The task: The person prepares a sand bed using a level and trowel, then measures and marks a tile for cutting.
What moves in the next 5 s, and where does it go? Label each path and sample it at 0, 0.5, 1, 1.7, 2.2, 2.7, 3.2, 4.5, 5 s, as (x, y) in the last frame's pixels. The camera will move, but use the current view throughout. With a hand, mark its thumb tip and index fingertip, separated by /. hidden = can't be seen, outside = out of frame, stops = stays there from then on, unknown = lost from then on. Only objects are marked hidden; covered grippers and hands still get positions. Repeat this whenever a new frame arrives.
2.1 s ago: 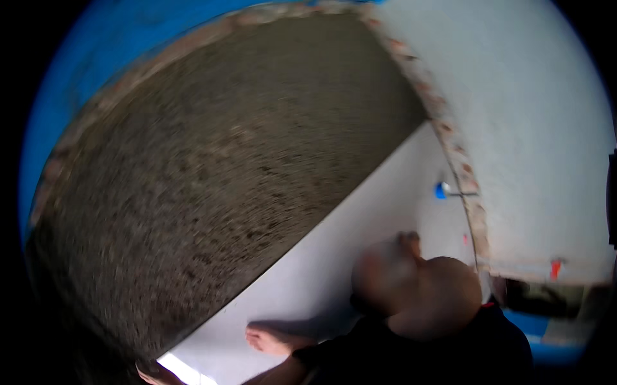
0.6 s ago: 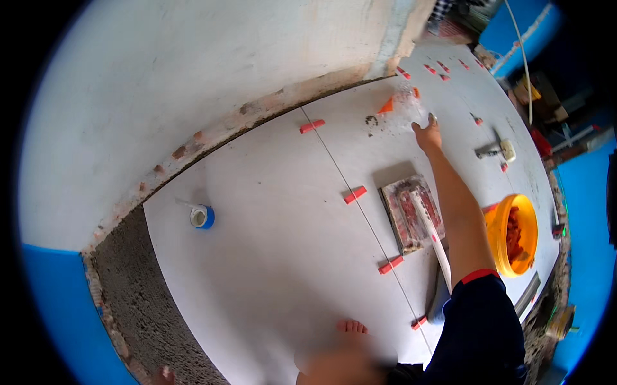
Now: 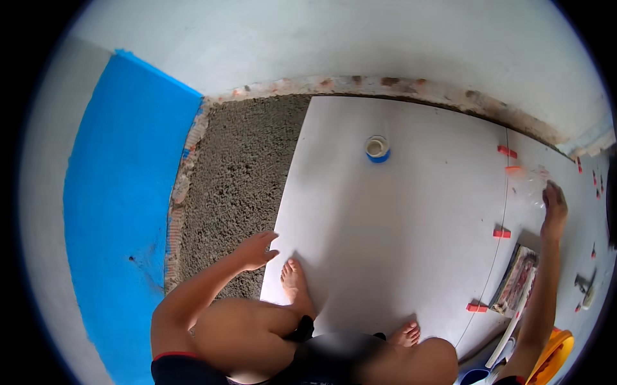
clear plastic bag of tile clips with orange top: (528, 185) (454, 180) stops
long steel ruler: hidden hidden (563, 126) (542, 181) (276, 179) (284, 136) (286, 73) (327, 110) (328, 109)
left hand: (274, 254)/(272, 236) (330, 168)/(320, 147) (312, 137)/(298, 123) (271, 160)/(270, 143) (279, 185)/(269, 176) (262, 144)/(255, 131) (252, 84)/(241, 72) (320, 213)/(319, 194) (316, 211)/(316, 193)
right hand: (550, 188)/(547, 182) (459, 222)/(461, 218) (566, 168)/(570, 119) (510, 200)/(507, 189) (347, 190)/(351, 164) (453, 165)/(465, 172) (479, 120)/(481, 125) (411, 114)/(413, 110) (403, 114)/(407, 111)

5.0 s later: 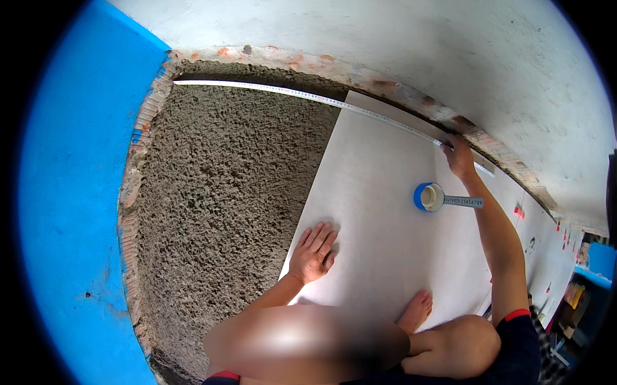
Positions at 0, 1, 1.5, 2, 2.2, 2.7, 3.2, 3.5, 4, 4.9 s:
long steel ruler: (345, 106) (345, 112) (331, 83) (246, 254) (222, 321) outside outside outside outside outside
left hand: (332, 252)/(335, 232) (334, 252)/(337, 232) (325, 308)/(317, 298) (275, 322)/(275, 305) (227, 336)/(232, 321) (243, 381)/(248, 380) outside outside outside outside
right hand: (443, 146)/(447, 144) (443, 156)/(446, 152) (468, 145)/(468, 138) unknown

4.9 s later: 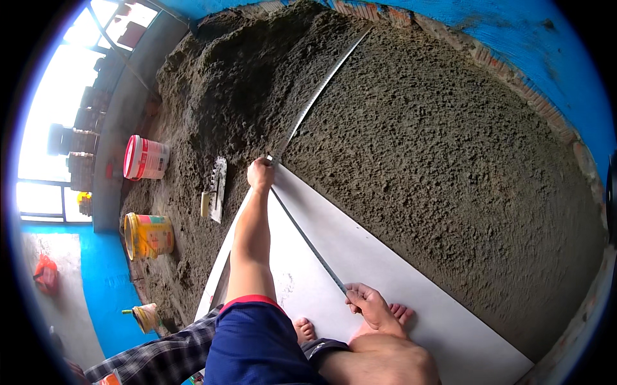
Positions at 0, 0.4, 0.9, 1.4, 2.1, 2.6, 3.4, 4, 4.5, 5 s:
long steel ruler: (278, 162) (283, 179) (406, 237) (499, 291) (515, 274) (487, 268) (467, 290) (465, 291) (464, 292) (479, 270)
left hand: (268, 166)/(270, 163) (273, 181)/(274, 180) (407, 261)/(401, 257) (503, 307)/(501, 303) (510, 334)/(508, 329) (467, 312)/(456, 308) (454, 319)/(450, 314) (450, 319)/(458, 313) (448, 320)/(453, 317) (445, 321)/(448, 321)
right hand: (348, 294)/(344, 289) (391, 309)/(387, 302) (445, 373)/(441, 373) (444, 379)/(452, 361) (441, 374)/(433, 376) (394, 363)/(393, 366) (395, 362)/(394, 367) (399, 358)/(398, 366) (396, 361)/(394, 368) (390, 361)/(389, 365)

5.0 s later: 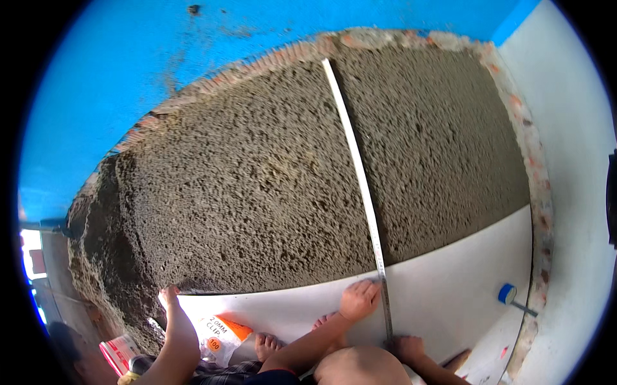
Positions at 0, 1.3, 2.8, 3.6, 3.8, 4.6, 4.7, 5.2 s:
long steel ruler: (371, 221) hidden hidden hidden hidden outside stops
left hand: (378, 290)/(379, 288) (396, 304)/(394, 297) outside/(406, 373) outside outside unknown

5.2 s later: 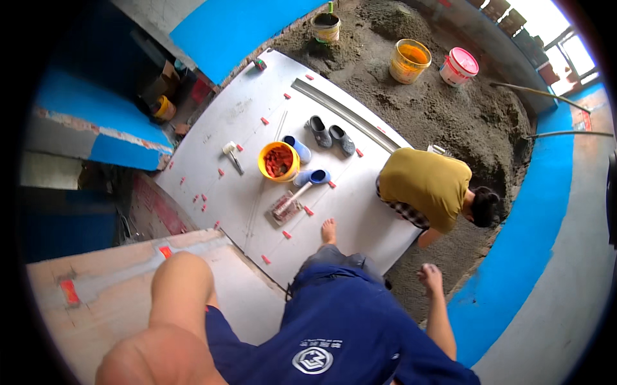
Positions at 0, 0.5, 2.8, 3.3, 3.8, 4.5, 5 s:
right hand: (426, 266)/(423, 267) (422, 244)/(420, 246) (344, 160)/(347, 162) (378, 166)/(381, 168) (367, 167)/(368, 170) (379, 171)/(380, 175) (370, 166)/(372, 170)

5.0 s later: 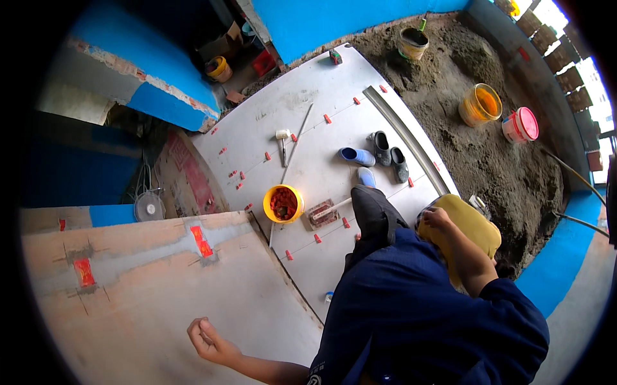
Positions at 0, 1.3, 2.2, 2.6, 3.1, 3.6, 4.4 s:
left hand: (201, 323)/(205, 321) (340, 106)/(331, 108) (294, 121)/(288, 128) (245, 131)/(241, 138) (202, 155)/(205, 161) (209, 161)/(214, 158) (132, 208)/(133, 208)
right hand: (424, 213)/(423, 216) (439, 155)/(439, 156) (393, 87)/(393, 90) (321, 84)/(324, 86) (269, 66)/(270, 66) (198, 86)/(200, 88) (163, 125)/(166, 124)

